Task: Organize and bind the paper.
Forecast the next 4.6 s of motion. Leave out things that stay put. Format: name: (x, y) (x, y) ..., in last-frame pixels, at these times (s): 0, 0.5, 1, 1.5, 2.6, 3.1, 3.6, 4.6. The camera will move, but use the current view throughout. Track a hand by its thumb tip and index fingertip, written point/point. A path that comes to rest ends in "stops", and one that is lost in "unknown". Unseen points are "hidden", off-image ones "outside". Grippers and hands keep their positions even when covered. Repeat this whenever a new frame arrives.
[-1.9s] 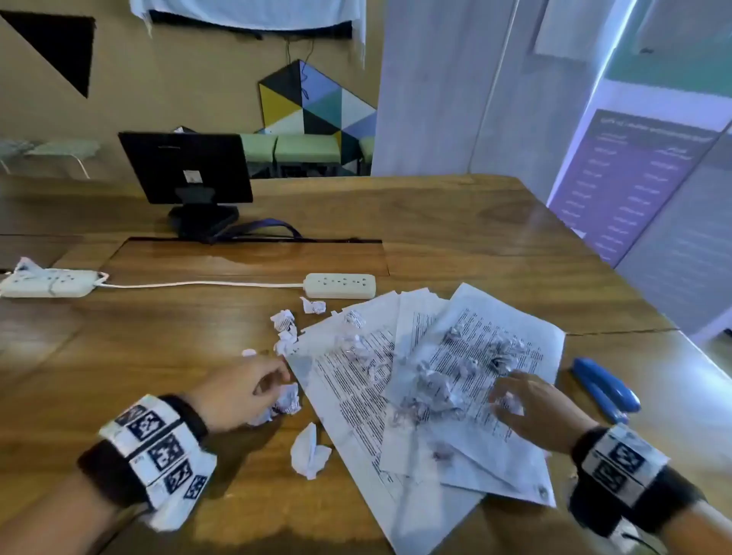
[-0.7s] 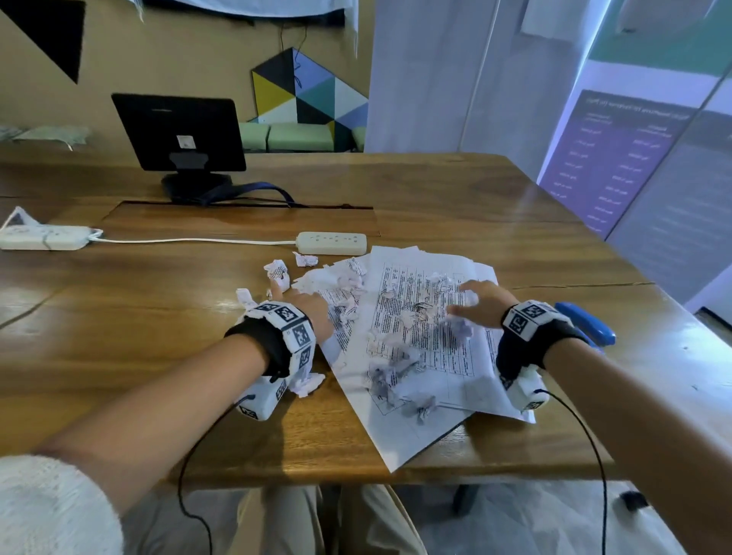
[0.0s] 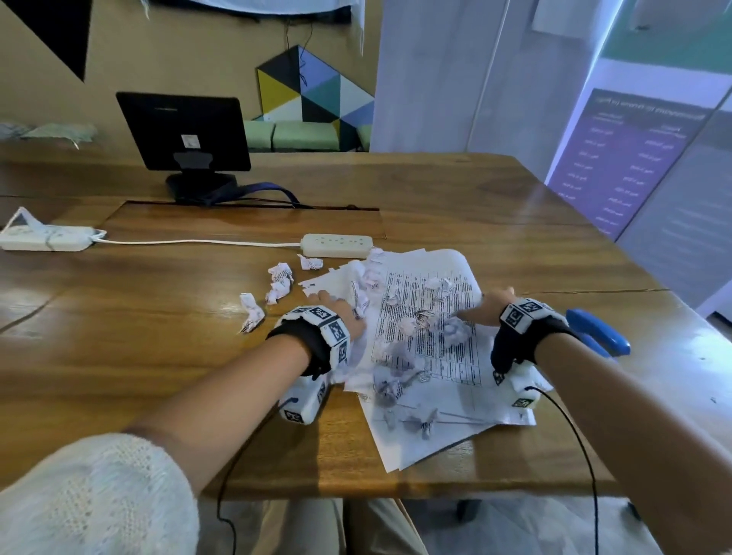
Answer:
stack of printed paper sheets: (423, 341) (417, 336) (416, 327) (415, 266) (421, 160) (411, 151) (401, 164) (394, 194)
large clump of crumpled paper: (403, 343) (403, 343) (403, 327) (409, 289) (386, 360) stops
left hand: (362, 318)/(337, 321) (370, 317)/(324, 276) (366, 314)/(335, 296) (366, 258)/(342, 212) (362, 176)/(330, 116) (343, 137)/(318, 88) (333, 136)/(318, 98) (328, 213)/(321, 193)
right hand: (448, 306)/(485, 314) (444, 319)/(459, 318) (440, 315)/(462, 292) (462, 259)/(471, 249) (468, 176)/(487, 155) (474, 138)/(484, 116) (460, 144)/(471, 119) (444, 217)/(450, 200)

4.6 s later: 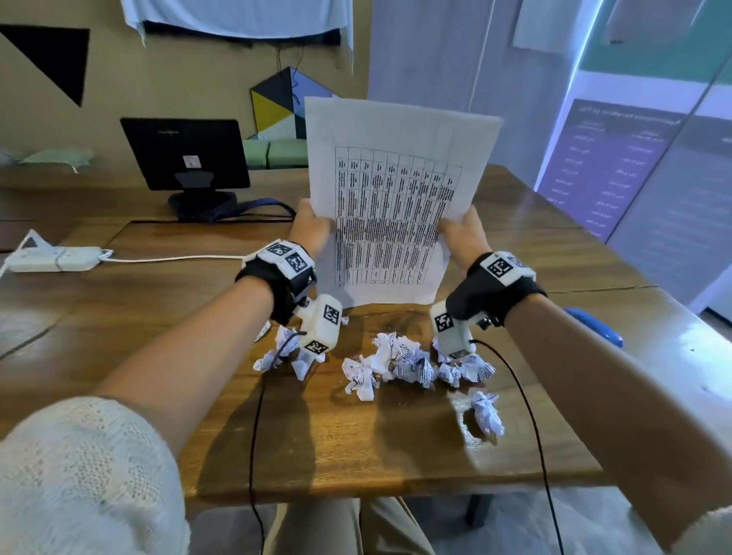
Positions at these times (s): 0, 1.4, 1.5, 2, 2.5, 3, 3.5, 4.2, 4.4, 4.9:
blue stapler: (597, 326) (597, 326) (597, 326) (597, 326) (597, 326) (597, 326) (597, 326) (577, 325) (569, 312) (546, 131)
left hand: (329, 224)/(322, 205) (333, 155)/(329, 139) (336, 174)/(334, 155) (335, 190)/(327, 181) (335, 223)/(328, 210) (336, 157)/(323, 160) (346, 149)/(329, 138) (351, 143)/(346, 135) (348, 140)/(345, 132) (339, 127)/(330, 122)
right hand: (439, 224)/(443, 208) (445, 169)/(452, 156) (439, 189)/(445, 172) (442, 195)/(448, 180) (430, 223)/(437, 207) (441, 205)/(445, 188) (488, 259)/(490, 244) (577, 324)/(587, 327) (572, 322)/(576, 324) (538, 131)/(549, 126)

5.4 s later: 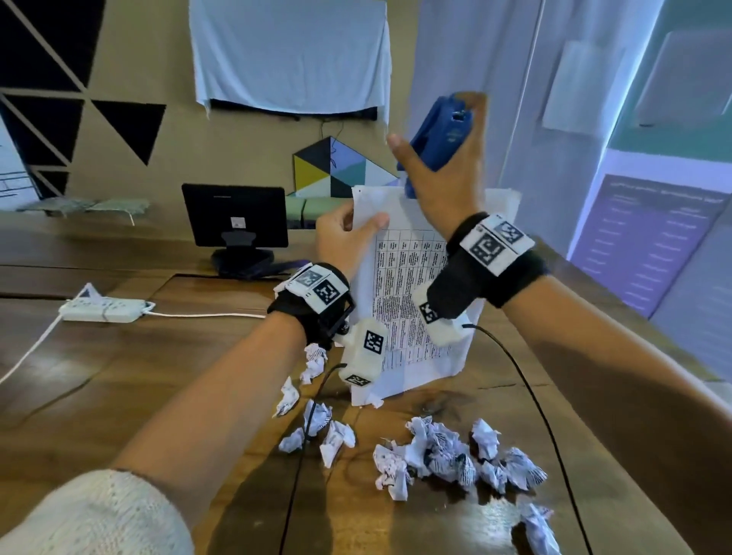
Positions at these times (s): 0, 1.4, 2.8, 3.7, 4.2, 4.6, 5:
stack of printed paper sheets: (409, 292) (429, 301) (429, 294) (427, 278) (423, 273) (422, 283) (420, 290)
blue stapler: (436, 140) (351, 171) (546, 308) (513, 303) (512, 299) (515, 299) (509, 298)
left hand: (382, 218)/(381, 206) (394, 255)/(375, 220) (392, 246)/(376, 217) (370, 256)/(364, 232) (357, 258)/(360, 233) (359, 259)/(362, 236) (363, 247)/(359, 234)
right hand: (388, 128)/(439, 109) (335, 164)/(356, 158) (519, 274)/(527, 284) (486, 283)/(496, 281) (483, 284)/(494, 277) (486, 284)/(499, 280) (481, 284)/(491, 278)

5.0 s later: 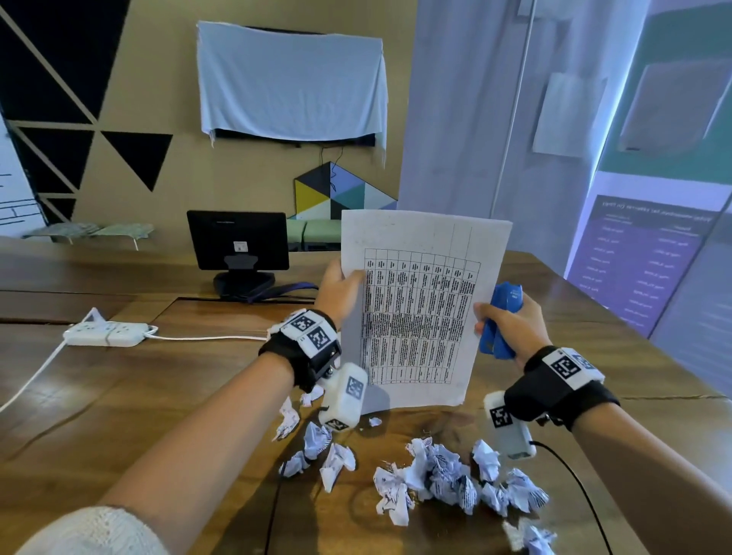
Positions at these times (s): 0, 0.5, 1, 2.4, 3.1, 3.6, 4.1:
blue stapler: (501, 319) (545, 241) (410, 187) (341, 183) (347, 192) (477, 160) (577, 447)
left hand: (361, 271)/(358, 258) (372, 245)/(360, 232) (372, 247)/(364, 231) (368, 273)/(368, 250) (370, 274)/(370, 248) (379, 238)/(374, 232) (378, 235)/(375, 232)
right hand: (477, 305)/(486, 299) (521, 222)/(532, 210) (374, 183)/(395, 163) (324, 192)/(347, 193) (328, 193)/(352, 197) (501, 109)/(482, 125) (540, 424)/(567, 429)

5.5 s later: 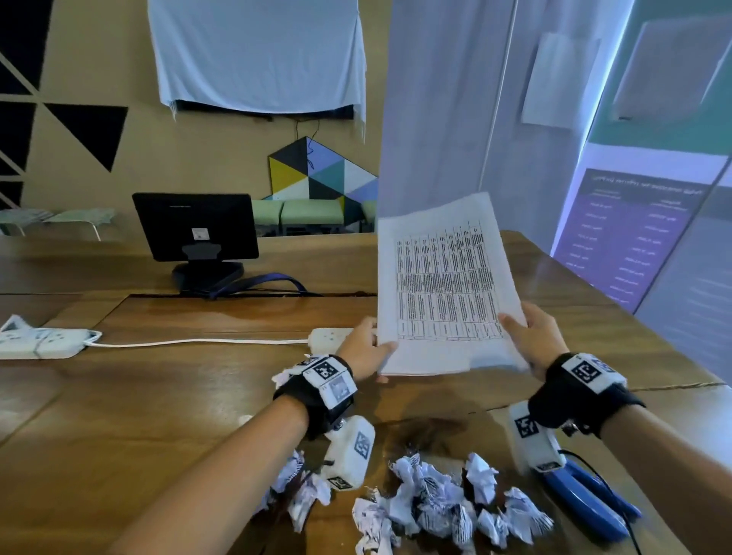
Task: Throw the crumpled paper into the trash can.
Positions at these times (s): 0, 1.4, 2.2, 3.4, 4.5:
stack of printed paper sheets: (444, 288) (462, 329) stops
small bunch of crumpled paper: (254, 437) (254, 437) (269, 446) (289, 469) outside
handful of crumpled paper balls: (509, 509) (509, 509) (509, 509) (503, 482) outside
left hand: (396, 341)/(387, 326) (349, 361)/(346, 345) (316, 474)/(292, 409) (299, 486)/(308, 466) outside
right hand: (501, 312)/(497, 306) (455, 393)/(447, 377) outside/(460, 450) (491, 489)/(474, 467) outside

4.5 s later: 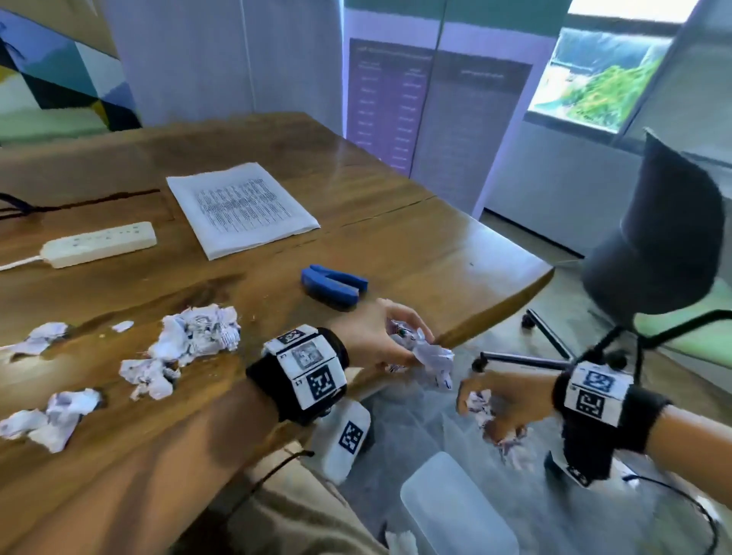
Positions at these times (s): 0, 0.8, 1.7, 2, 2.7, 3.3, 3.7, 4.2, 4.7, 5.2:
small bunch of crumpled paper: (421, 349) (440, 459) (433, 513) stops
handful of crumpled paper balls: (492, 418) (470, 502) (450, 538) stops
few crumpled paper wads: (51, 417) hidden hidden hidden (175, 367) (123, 390) (173, 367) (172, 359) (259, 327) (463, 400)
large clump of crumpled paper: (186, 342) (186, 342) (186, 342) (186, 342) (186, 342) (172, 352) (199, 316) (235, 303) (334, 303) (494, 441)
left hand: (427, 362)/(432, 346) (462, 465)/(466, 452) (442, 446)/(446, 443) (450, 435)/(450, 435) (193, 352)/(179, 338) (135, 413)/(93, 349) (185, 382)/(150, 332) (152, 376)/(160, 355) (279, 327)/(278, 310) (475, 412)/(480, 396)
right hand: (483, 436)/(465, 413) (466, 526)/(456, 486) (498, 496)/(478, 494) (464, 461)/(460, 459) (311, 348)/(293, 317) (164, 390)/(153, 321) (182, 340)/(176, 304) (219, 315)/(215, 287) (320, 316)/(323, 303) (481, 442)/(476, 430)

